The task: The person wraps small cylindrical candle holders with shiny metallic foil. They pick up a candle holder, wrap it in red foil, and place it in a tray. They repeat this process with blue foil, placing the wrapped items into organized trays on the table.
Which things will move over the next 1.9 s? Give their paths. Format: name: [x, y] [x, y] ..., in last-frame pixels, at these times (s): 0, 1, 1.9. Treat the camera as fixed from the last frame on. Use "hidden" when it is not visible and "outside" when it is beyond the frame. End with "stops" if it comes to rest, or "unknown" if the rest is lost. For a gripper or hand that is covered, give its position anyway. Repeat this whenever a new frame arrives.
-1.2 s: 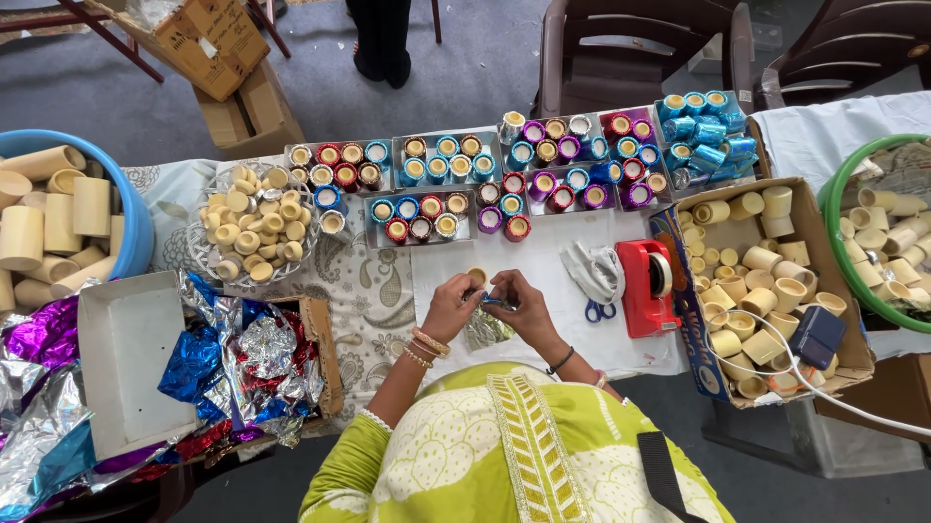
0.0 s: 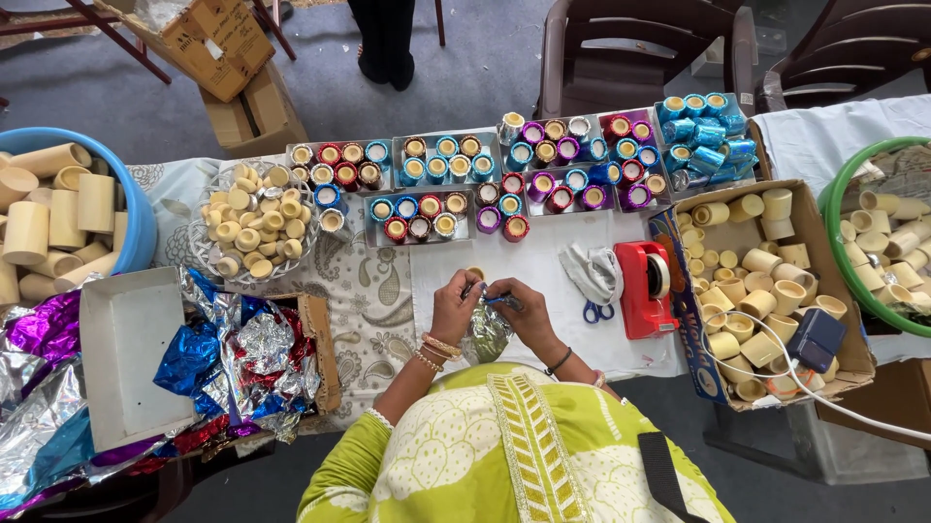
blue and silver foil sheet: [487, 325] [492, 317] [499, 304]

